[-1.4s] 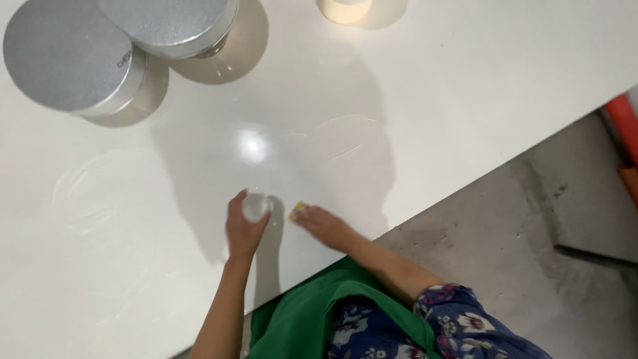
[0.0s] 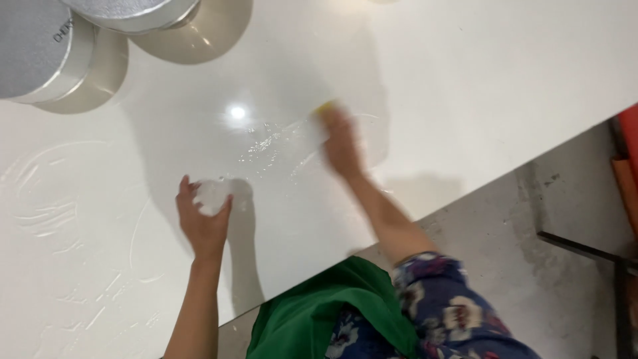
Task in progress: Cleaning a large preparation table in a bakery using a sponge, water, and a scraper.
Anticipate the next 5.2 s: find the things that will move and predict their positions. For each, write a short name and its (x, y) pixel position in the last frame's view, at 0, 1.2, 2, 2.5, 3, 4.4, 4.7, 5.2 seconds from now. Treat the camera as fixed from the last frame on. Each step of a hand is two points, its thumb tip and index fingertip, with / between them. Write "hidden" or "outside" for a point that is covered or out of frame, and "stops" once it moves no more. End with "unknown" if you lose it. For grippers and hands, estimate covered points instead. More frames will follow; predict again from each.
clear drinking glass: (211, 196) (78, 301) (85, 289) (85, 289) (85, 289) hidden hidden hidden
left hand: (232, 198)/(187, 177) (89, 286)/(32, 310) (92, 285)/(28, 319) (237, 223)/(214, 210) (266, 213)/(249, 196) (497, 76)/(499, 39) (494, 78)/(486, 46) (495, 73)/(485, 43)
right hand: (330, 134)/(322, 113) (411, 54)/(412, 52) (276, 21)/(270, 16) (214, 178)/(199, 156) (472, 79)/(481, 59) outside outside outside

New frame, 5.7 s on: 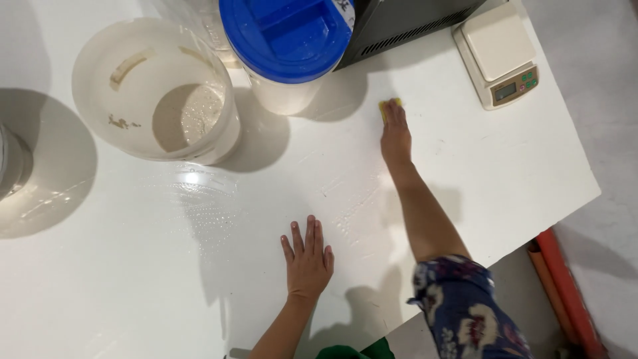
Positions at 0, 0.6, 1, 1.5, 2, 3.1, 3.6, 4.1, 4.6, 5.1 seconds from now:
yellow sponge: (391, 110) (426, 87) (564, 124) (389, 217) hidden (536, 129) (356, 253) (328, 294) (302, 331) outside
left hand: (328, 249)/(315, 222) (331, 244)/(306, 221) (334, 242)/(305, 220) (341, 238)/(310, 234) (384, 218)/(360, 200) (383, 218)/(362, 201) (330, 264)/(312, 250) (285, 356)/outside outside outside
right hand: (387, 120)/(382, 106) (403, 115)/(414, 90) (536, 135)/(559, 118) (395, 234)/(384, 218) (471, 118)/(488, 108) (528, 134)/(534, 120) (362, 258)/(349, 243) (467, 234)/(487, 227) (376, 340)/(354, 328) outside

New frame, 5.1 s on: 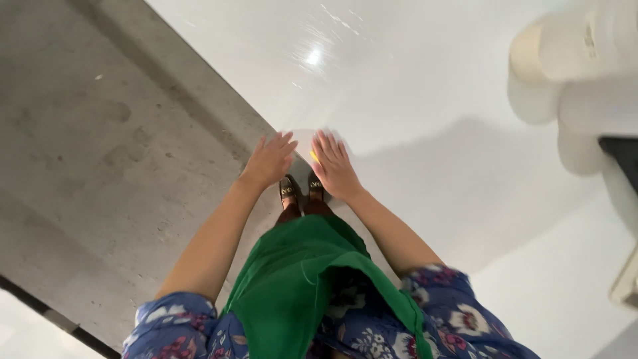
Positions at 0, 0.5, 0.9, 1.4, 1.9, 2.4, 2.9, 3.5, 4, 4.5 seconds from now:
yellow sponge: (317, 154) (306, 138) (269, 78) (359, 174) (297, 66) (220, 43) outside outside outside outside
left hand: (287, 157)/(292, 140) (191, 236)/(185, 226) (213, 266)/(204, 259) (226, 277)/(220, 273) (182, 238)/(178, 234) (106, 210)/(106, 209) (64, 192)/(64, 193) (7, 115)/(12, 119) outside outside
right hand: (314, 167)/(315, 142) (310, 149)/(295, 133) (276, 84)/(258, 68) (372, 178)/(354, 173) (303, 84)/(293, 63) (228, 61)/(215, 44) outside outside outside outside

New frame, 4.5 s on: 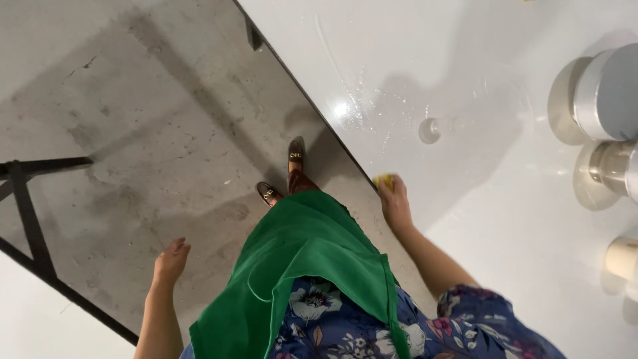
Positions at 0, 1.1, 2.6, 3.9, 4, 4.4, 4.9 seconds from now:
yellow sponge: (384, 182) (386, 65) (317, 66) outside outside outside outside
left hand: (188, 246)/(183, 241) (165, 221)/(160, 214) (128, 193)/(129, 193) outside outside outside outside
right hand: (379, 188)/(378, 177) (387, 77)/(381, 67) (323, 59)/(319, 61) outside outside outside outside

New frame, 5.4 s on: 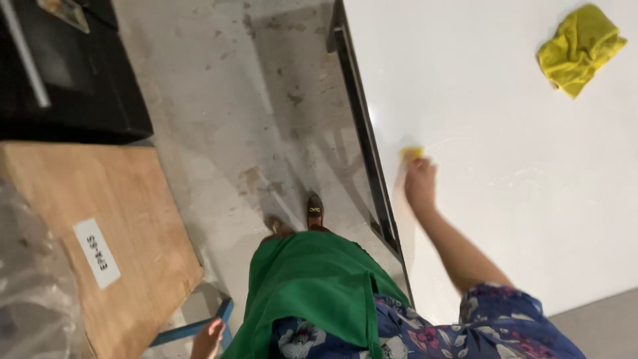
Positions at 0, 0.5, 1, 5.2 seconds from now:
yellow sponge: (413, 155) (467, 119) (489, 97) hidden
left hand: (222, 318)/(221, 317) (134, 141)/(137, 135) (232, 36)/(235, 30) outside
right hand: (415, 167)/(410, 150) (454, 137)/(460, 131) (465, 128)/(477, 113) outside

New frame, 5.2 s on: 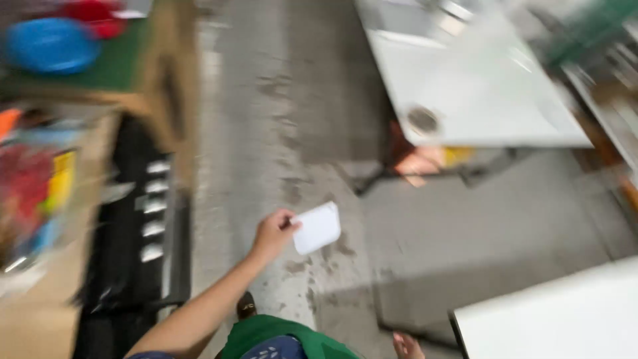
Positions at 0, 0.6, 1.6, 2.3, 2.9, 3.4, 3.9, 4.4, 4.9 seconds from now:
white plastic scraper: (316, 227) outside outside outside outside outside outside outside outside
left hand: (296, 227)/(294, 219) outside outside outside outside outside outside outside outside
right hand: (393, 338)/(394, 332) outside outside outside outside outside outside outside outside

